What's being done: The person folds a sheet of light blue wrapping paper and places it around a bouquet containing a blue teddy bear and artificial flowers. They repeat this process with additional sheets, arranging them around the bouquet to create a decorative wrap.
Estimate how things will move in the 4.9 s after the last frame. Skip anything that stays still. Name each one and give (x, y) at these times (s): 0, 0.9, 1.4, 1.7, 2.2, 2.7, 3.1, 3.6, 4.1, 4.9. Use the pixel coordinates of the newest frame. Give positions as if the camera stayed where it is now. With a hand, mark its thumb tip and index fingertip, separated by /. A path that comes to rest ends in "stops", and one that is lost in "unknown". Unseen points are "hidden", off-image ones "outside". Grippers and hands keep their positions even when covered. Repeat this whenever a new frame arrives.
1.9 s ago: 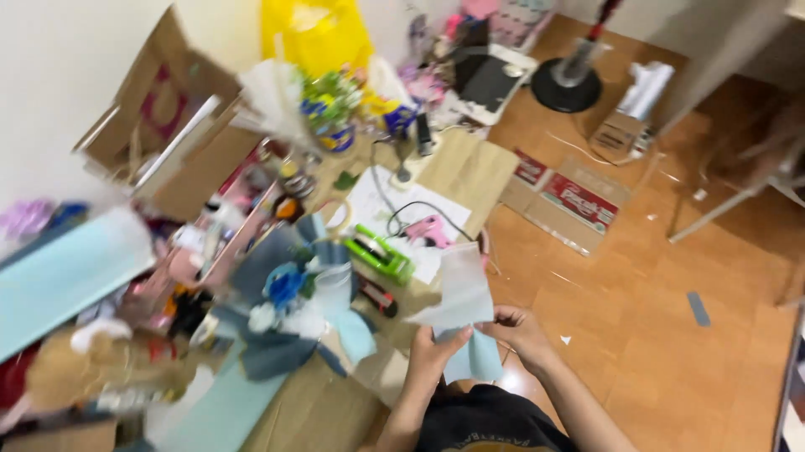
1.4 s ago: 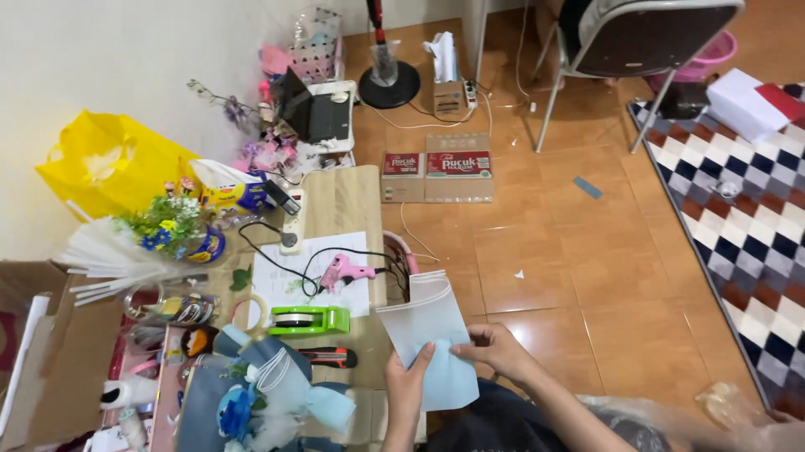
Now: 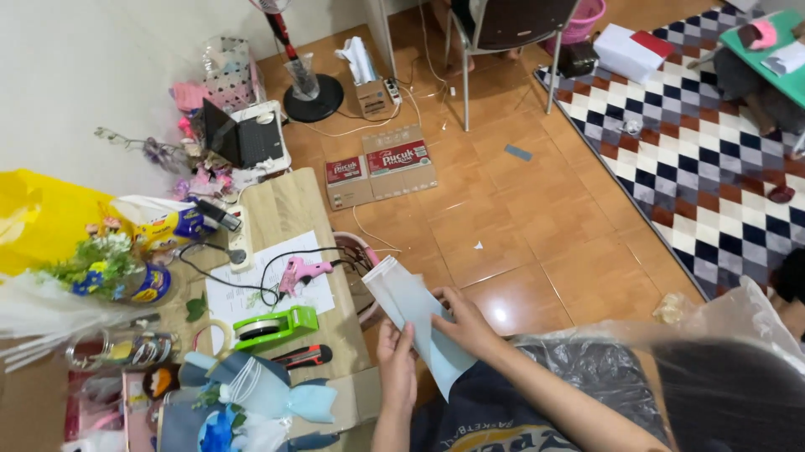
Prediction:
small light blue gradient wrapping paper sheet: (420, 321) (364, 341) (320, 386) (363, 336) (356, 341) (362, 329) (370, 346) (363, 384) (362, 349) (342, 386)
left hand: (410, 321)/(403, 310) (337, 391)/(333, 373) (344, 384)/(330, 369) (349, 386)/(328, 371) (325, 385)/(291, 382) (331, 361)/(320, 362) (325, 364)/(322, 358) (319, 362)/(320, 348) (309, 392)/(311, 380) (303, 435)/(311, 425)
right hand: (429, 316)/(429, 295) (384, 310)/(383, 300) (372, 399)/(332, 366) (397, 312)/(383, 301) (420, 323)/(376, 332) (390, 361)/(400, 347) (406, 355)/(401, 336) (410, 376)/(376, 358) (409, 334)/(399, 308) (357, 345)/(375, 336)

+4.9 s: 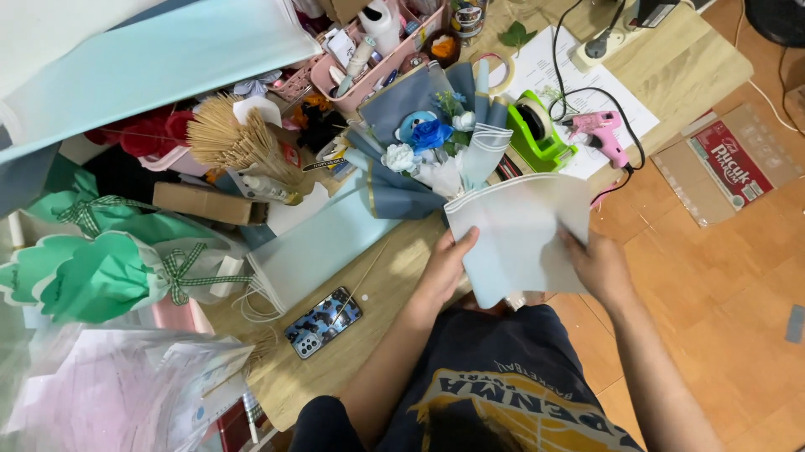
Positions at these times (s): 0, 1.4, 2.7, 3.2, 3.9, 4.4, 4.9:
small light blue gradient wrapping paper sheet: (521, 239) (483, 263) (469, 235) (475, 244) (461, 230) (496, 211) (502, 208)
left hand: (479, 225)/(481, 224) (464, 240)/(483, 222) (467, 241)/(453, 239) (470, 246)/(463, 249) (429, 240)/(447, 213) (465, 221)/(450, 215) (467, 223)/(454, 213)
right hand: (560, 236)/(572, 250) (501, 260)/(494, 249) (478, 241)/(475, 227) (489, 243)/(480, 235) (481, 272)/(462, 208) (559, 144)/(514, 157) (526, 212)/(523, 195)

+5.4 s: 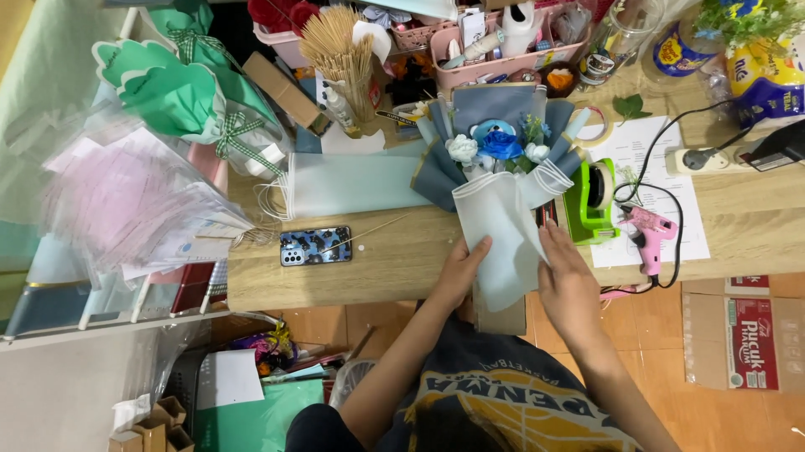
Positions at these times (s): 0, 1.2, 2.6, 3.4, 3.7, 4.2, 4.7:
small light blue gradient wrapping paper sheet: (498, 241) (483, 234) (486, 255) (481, 258) (468, 232) (472, 228) (474, 223)
left hand: (487, 236)/(489, 228) (502, 247)/(498, 233) (486, 259)/(475, 238) (481, 256)/(467, 241) (473, 235)/(455, 224) (481, 227)/(458, 221) (485, 222)/(459, 214)
right hand: (546, 259)/(539, 230) (462, 292)/(474, 247) (500, 261)/(503, 258) (498, 261)/(502, 260) (494, 246)/(499, 239) (568, 254)/(569, 249) (506, 239)/(511, 225)

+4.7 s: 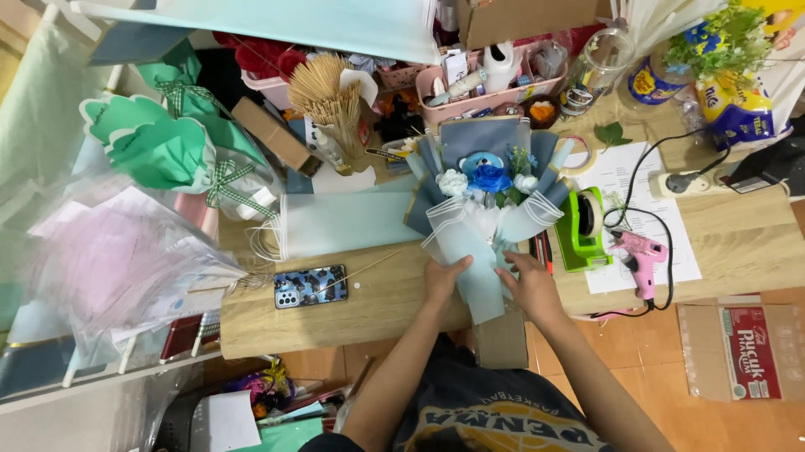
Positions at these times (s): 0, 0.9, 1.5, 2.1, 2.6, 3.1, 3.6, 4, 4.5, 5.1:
left hand: (478, 254)/(451, 246) (473, 252)/(453, 249) (474, 252)/(452, 251) (474, 251)/(452, 246) (476, 273)/(461, 259) (474, 276)/(456, 265) (474, 272)/(458, 267) (479, 276)/(457, 261) (485, 279)/(465, 266) (479, 281)/(446, 261)
right hand: (500, 269)/(504, 255) (493, 254)/(499, 248) (495, 251)/(501, 250) (491, 251)/(498, 253) (491, 279)/(492, 275) (485, 277)/(489, 274) (481, 278)/(483, 275) (481, 279)/(484, 276) (479, 282)/(483, 272) (493, 280)/(501, 254)

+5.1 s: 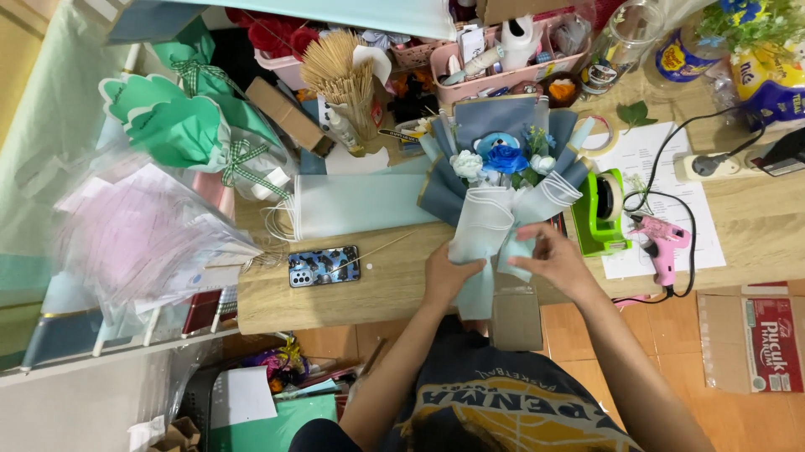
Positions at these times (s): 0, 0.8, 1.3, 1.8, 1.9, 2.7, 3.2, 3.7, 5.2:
small light blue gradient wrapping paper sheet: (481, 246) (501, 235) (507, 238) (484, 245) (468, 243) (507, 239) (498, 231) (494, 237) (499, 240)
left hand: (493, 262)/(460, 242) (477, 261)/(468, 236) (479, 265)/(476, 240) (471, 266)/(461, 241) (474, 260)/(459, 244) (503, 259)/(492, 251) (492, 253)/(484, 253) (497, 252)/(487, 246) (496, 258)/(488, 256)
right hand: (508, 261)/(517, 235) (502, 249)/(494, 252) (512, 268)/(495, 261) (538, 242)/(524, 238) (565, 223)/(556, 213) (520, 254)/(524, 254) (509, 254)/(514, 250) (504, 257)/(509, 256) (506, 251)/(513, 251)

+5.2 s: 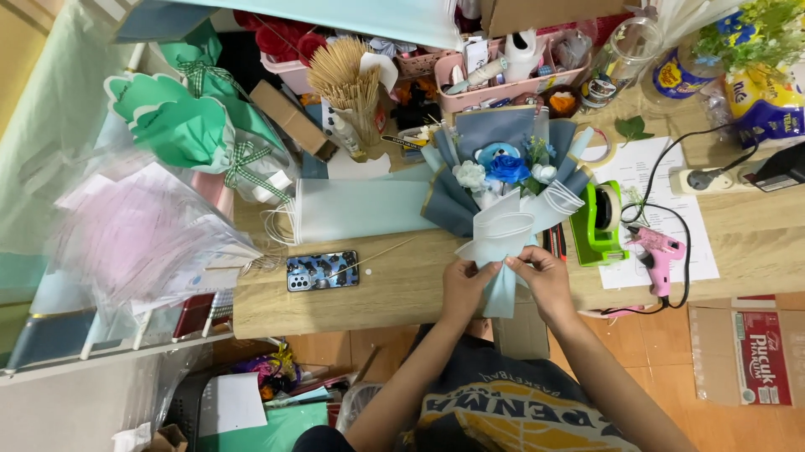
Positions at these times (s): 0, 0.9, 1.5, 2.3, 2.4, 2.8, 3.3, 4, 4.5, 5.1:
small light blue gradient wrapping paper sheet: (499, 249) (491, 247) (500, 251) (485, 272) (480, 271) (496, 236) (491, 228) (485, 232) (485, 235) (487, 226)
left hand: (496, 266)/(488, 264) (501, 266)/(490, 262) (510, 270)/(502, 269) (487, 285)/(485, 285) (488, 286)/(482, 284) (492, 249)/(463, 246) (484, 227)/(480, 228) (482, 249)/(470, 227) (471, 245)/(483, 238) (473, 240)/(460, 229)
right hand: (506, 259)/(513, 259) (504, 266)/(506, 264) (514, 269)/(517, 269) (496, 287)/(498, 284) (491, 286)/(491, 284) (516, 245)/(518, 244) (504, 246)/(512, 245) stops

